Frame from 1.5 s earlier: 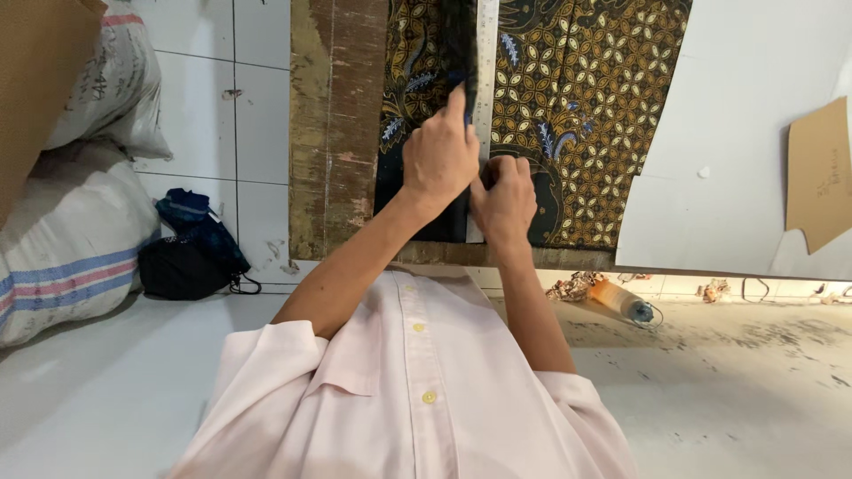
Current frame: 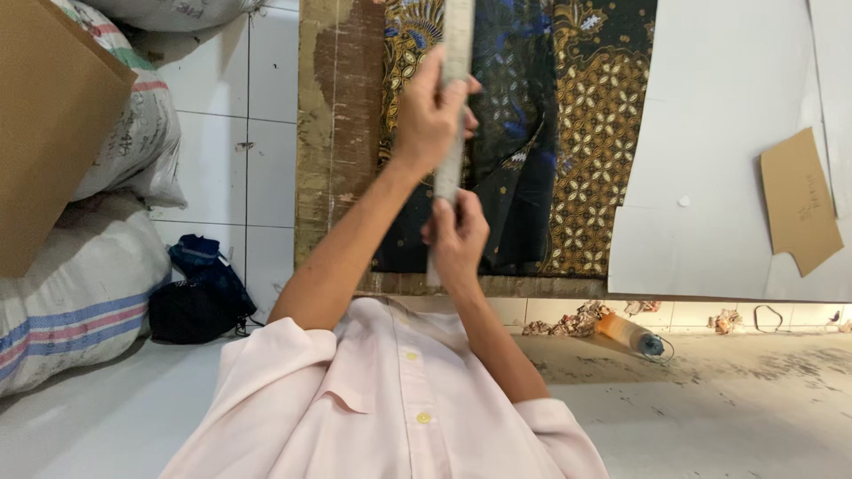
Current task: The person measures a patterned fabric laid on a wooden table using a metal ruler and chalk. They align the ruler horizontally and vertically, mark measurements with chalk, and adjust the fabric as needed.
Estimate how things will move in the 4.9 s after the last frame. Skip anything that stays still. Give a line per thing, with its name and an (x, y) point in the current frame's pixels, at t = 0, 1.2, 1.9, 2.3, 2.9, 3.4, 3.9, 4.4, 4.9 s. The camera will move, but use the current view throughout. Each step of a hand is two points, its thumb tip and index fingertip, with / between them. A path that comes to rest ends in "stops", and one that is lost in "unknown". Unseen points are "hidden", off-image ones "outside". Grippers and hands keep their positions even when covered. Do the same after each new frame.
long metal ruler: (455, 80) (385, 163) (391, 169) (392, 119) (393, 116) (391, 150) (389, 150) (694, 195) (733, 177)
black and gold batik fabric: (519, 120) (519, 120) (519, 120) (519, 120) (519, 120) (519, 120) (519, 120) (526, 178) (539, 167)
left hand: (466, 86)/(464, 49) (374, 169)/(382, 145) (360, 142)/(362, 145) (393, 141)/(394, 101) (395, 144)/(392, 104) (388, 139)/(386, 117) (349, 122)/(355, 111) (485, 201)/(469, 162) (409, 221)/(400, 217)
right hand: (443, 203)/(441, 200) (375, 269)/(386, 239) (382, 271)/(396, 241) (382, 271)/(393, 241) (377, 265)/(398, 237) (374, 245)/(398, 237) (380, 237)/(397, 243) (666, 322)/(644, 308) (658, 288)/(650, 298)

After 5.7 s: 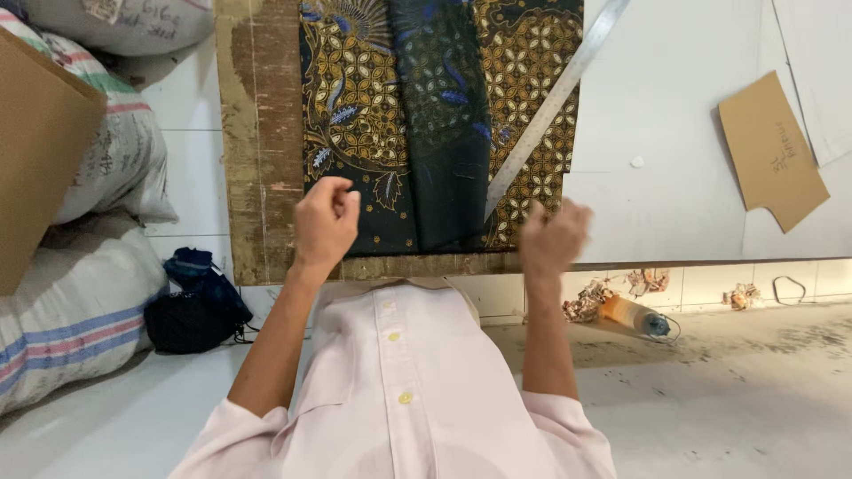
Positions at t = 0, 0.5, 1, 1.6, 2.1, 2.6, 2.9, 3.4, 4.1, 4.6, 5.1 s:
long metal ruler: (562, 90) (562, 90) (590, 39) (577, 36) outside outside (340, 5) (460, 190) (442, 183) (437, 175) (423, 166)
black and gold batik fabric: (439, 113) (440, 107) (440, 75) (444, 54) (430, 55) (413, 143) stops
left hand: (354, 192)/(349, 186) (363, 166)/(358, 163) (330, 204)/(304, 179) (345, 187)/(339, 165) (346, 188)/(338, 167) (361, 151)/(357, 129) (371, 84)/(350, 59) (335, 263)/(333, 231) (231, 177)/(214, 160) (227, 175)/(222, 171) (236, 170)/(229, 166)
right hand: (520, 198)/(542, 206) (372, 226)/(383, 214) (503, 165)/(526, 171) (539, 291)/(546, 287) (469, 226)/(482, 214) (409, 153)/(427, 139) (386, 186)/(382, 165) (502, 173)/(527, 138) (505, 197)/(526, 185) (548, 203)/(544, 183) (547, 192)/(550, 170)

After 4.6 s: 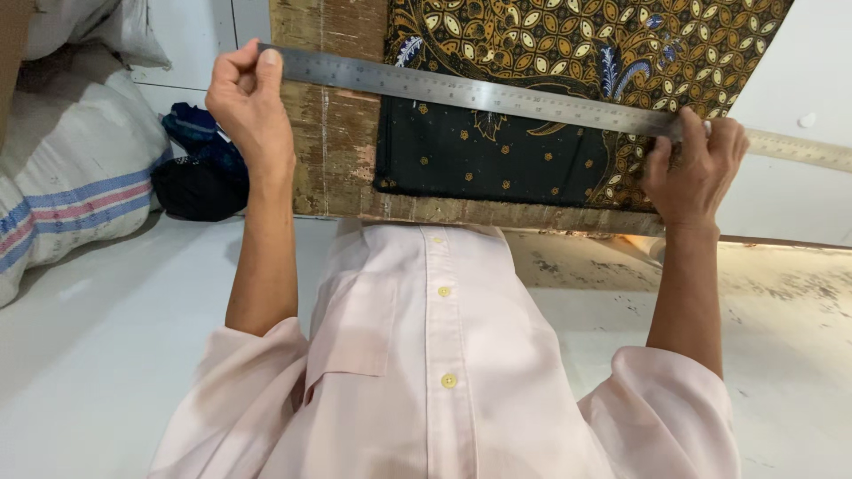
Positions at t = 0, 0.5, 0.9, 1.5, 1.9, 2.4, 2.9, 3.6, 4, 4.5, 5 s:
long metal ruler: (572, 110) (561, 99) (549, 93) (533, 90) (533, 88) (529, 89) (495, 88) (540, 89) (535, 99) (486, 95) (578, 105)
small white chalk piece: hidden hidden (726, 126) (653, 103) (597, 86) (517, 61) (507, 54) (427, 50) (424, 52) hidden hidden
left hand: (268, 54)/(259, 45) (285, 53)/(273, 42) (285, 56)/(276, 49) (286, 56)/(275, 50) (290, 56)/(279, 54) (288, 57)/(279, 57) (288, 55)/(279, 56) (288, 55)/(282, 56) (288, 73)/(272, 75) (280, 86)/(260, 81) (172, 66)/(159, 60)
right hand: (673, 151)/(683, 125) (680, 139)/(699, 111) (686, 126)/(704, 103) (702, 134)/(717, 105) (663, 98)/(656, 72) (553, 44)/(545, 42) (512, 54)/(520, 61) (437, 48)/(434, 41) (437, 50)/(433, 44) (523, 52)/(510, 52) (616, 125)/(645, 91)

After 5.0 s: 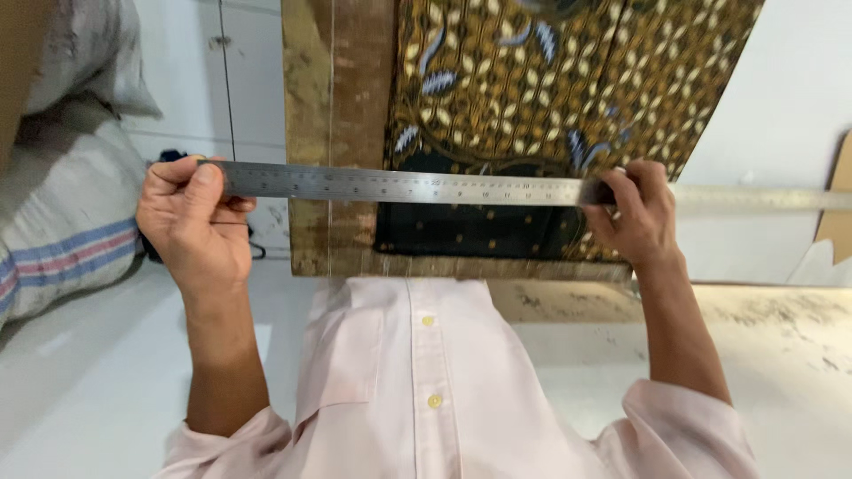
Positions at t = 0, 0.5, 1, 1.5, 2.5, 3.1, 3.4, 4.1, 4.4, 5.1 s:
long metal ruler: (552, 192) outside outside outside outside outside outside outside outside outside
small white chalk piece: hidden hidden outside hidden hidden (696, 1) (697, 8) (699, 25) (707, 9) hidden
left hand: (205, 169)/(194, 163) outside outside outside outside outside outside outside stops
right hand: (585, 195)/(607, 170) outside (645, 12)/outside (658, 42)/(691, 12) outside (683, 21)/outside (677, 39)/outside (691, 35)/(704, 6) (701, 21)/outside outside

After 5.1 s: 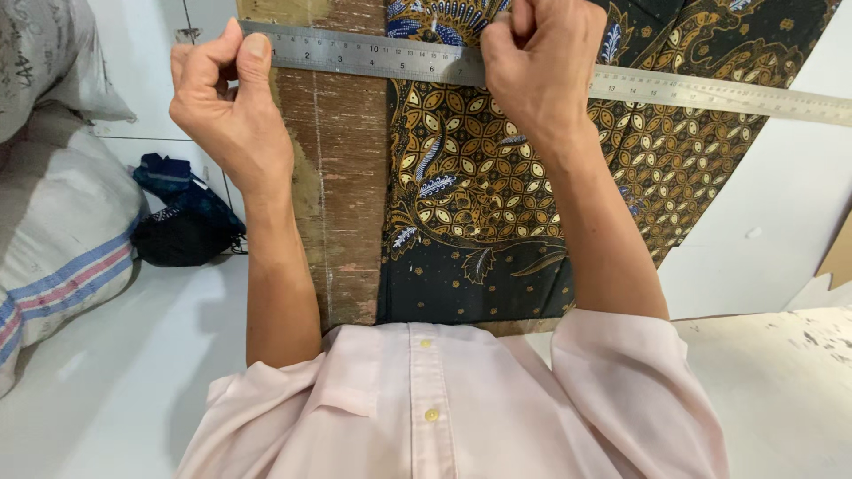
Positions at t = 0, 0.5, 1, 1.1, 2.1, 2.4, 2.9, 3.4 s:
long metal ruler: (602, 82) (605, 84) (584, 81) (584, 81) (556, 105) (620, 82) outside outside
small white chalk piece: hidden hidden (448, 35) (447, 36) (607, 102) hidden hidden hidden
left hand: (262, 37)/(248, 34) (261, 36)/(251, 33) (262, 37)/(252, 38) (262, 37)/(252, 40) (245, 84)/(227, 84) (182, 15)/(159, 3) unknown
right hand: (509, 10)/(521, 25) (473, 21)/(472, 17) (457, 20)/(458, 21) (456, 19)/(458, 20) (594, 47)/(576, 43) (645, 99)/(679, 59) outside outside

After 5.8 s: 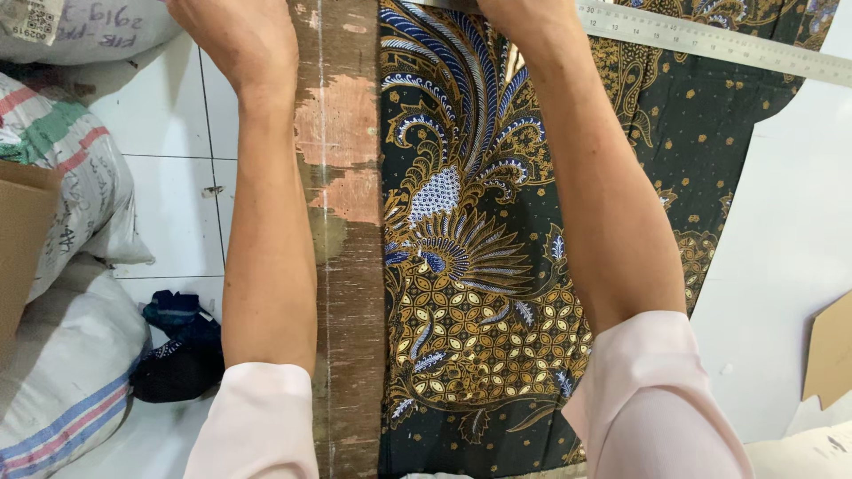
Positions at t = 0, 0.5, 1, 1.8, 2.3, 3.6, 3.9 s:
long metal ruler: hidden hidden (681, 64) (536, 404) (419, 401) (402, 451) (402, 453)

